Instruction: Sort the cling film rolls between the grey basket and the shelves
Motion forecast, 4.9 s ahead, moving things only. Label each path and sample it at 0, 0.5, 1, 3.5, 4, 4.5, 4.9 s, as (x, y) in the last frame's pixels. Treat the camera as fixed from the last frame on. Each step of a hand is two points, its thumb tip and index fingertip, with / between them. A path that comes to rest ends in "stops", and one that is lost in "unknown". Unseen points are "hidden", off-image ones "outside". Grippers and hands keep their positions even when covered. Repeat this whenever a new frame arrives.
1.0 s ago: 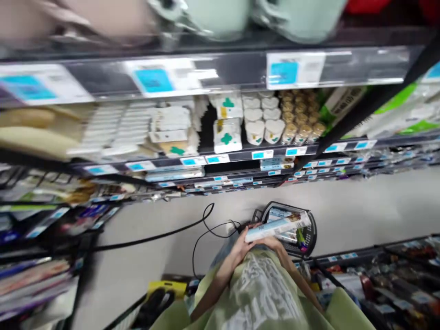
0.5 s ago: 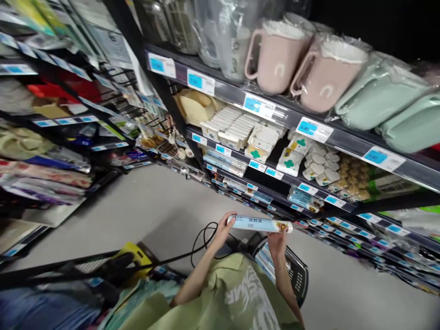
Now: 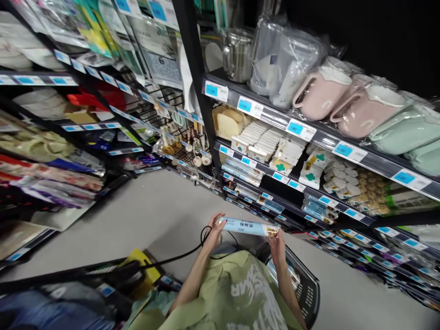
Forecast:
blue and white cling film roll: (247, 227) (227, 214) (220, 216) hidden (207, 220) (208, 220) (210, 217)
left hand: (224, 220)/(220, 214) (200, 202)/(201, 200) (190, 201)/(195, 199) unknown
right hand: (279, 230)/(274, 232) (254, 225)/(256, 222) (250, 229)/(254, 227) unknown

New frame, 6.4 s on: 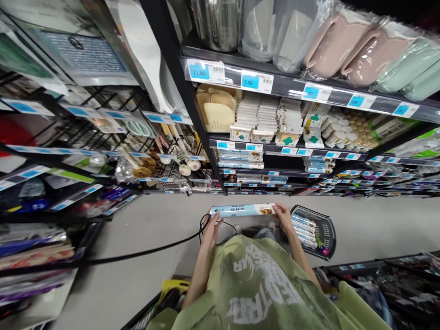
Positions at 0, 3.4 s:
right hand: (273, 206)/(273, 205) (289, 227)/(289, 227)

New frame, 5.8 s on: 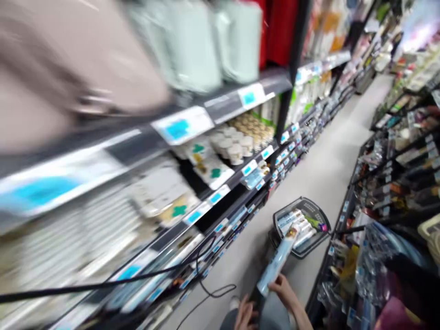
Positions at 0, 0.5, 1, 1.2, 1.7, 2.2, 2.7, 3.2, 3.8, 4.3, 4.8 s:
blue and white cling film roll: (278, 260) (229, 314) (201, 322) outside outside outside outside (236, 301) (248, 262) (237, 221) (230, 205)
left hand: (251, 302)/(249, 286) outside unknown
right hand: (266, 285)/(267, 280) outside (244, 305)/(249, 281) (236, 314)/(241, 290) (232, 311)/(238, 290) (241, 315)/(243, 295) (236, 316)/(242, 299) (257, 293)/(261, 287) (262, 256)/(266, 252) (258, 255)/(258, 254) (261, 260)/(260, 261)

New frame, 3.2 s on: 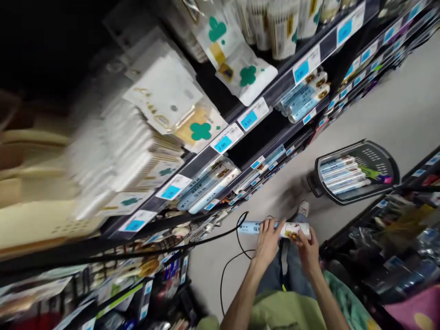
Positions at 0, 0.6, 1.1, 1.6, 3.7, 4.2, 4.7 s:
blue and white cling film roll: (275, 229) (286, 201) (279, 161) (271, 140) hidden hidden hidden
left hand: (275, 237)/(285, 219) (285, 206)/(293, 192) (276, 167)/(282, 151) (265, 148)/(270, 127) unknown
right hand: (298, 230)/(301, 225) (304, 200)/(307, 196) (299, 198)/(298, 197) (301, 203)/(299, 203) (296, 204)/(294, 206) (301, 201)/(298, 204) (303, 202)/(300, 205)

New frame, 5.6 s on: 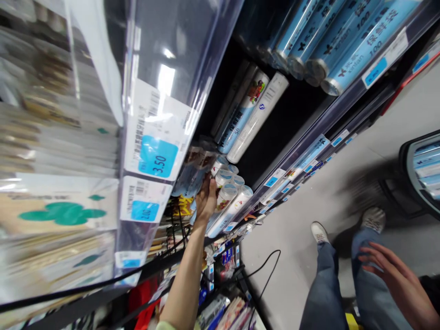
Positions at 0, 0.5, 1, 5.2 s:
left hand: (211, 179)/(211, 174) (211, 178)/(214, 175) (210, 187)/(209, 180) outside/(245, 289)
right hand: (373, 251)/(366, 244) (370, 251)/(364, 244) (382, 256)/(374, 249) outside

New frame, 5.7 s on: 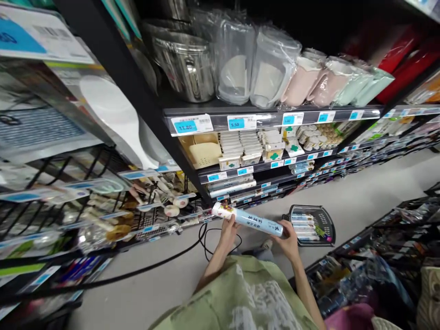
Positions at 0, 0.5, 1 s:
blue and white cling film roll: (249, 220) (253, 228) (272, 217)
left hand: (234, 213)/(235, 209) (249, 213)/(250, 209) (258, 230)/(262, 214)
right hand: (271, 234)/(276, 223) (248, 240)/(253, 228) unknown

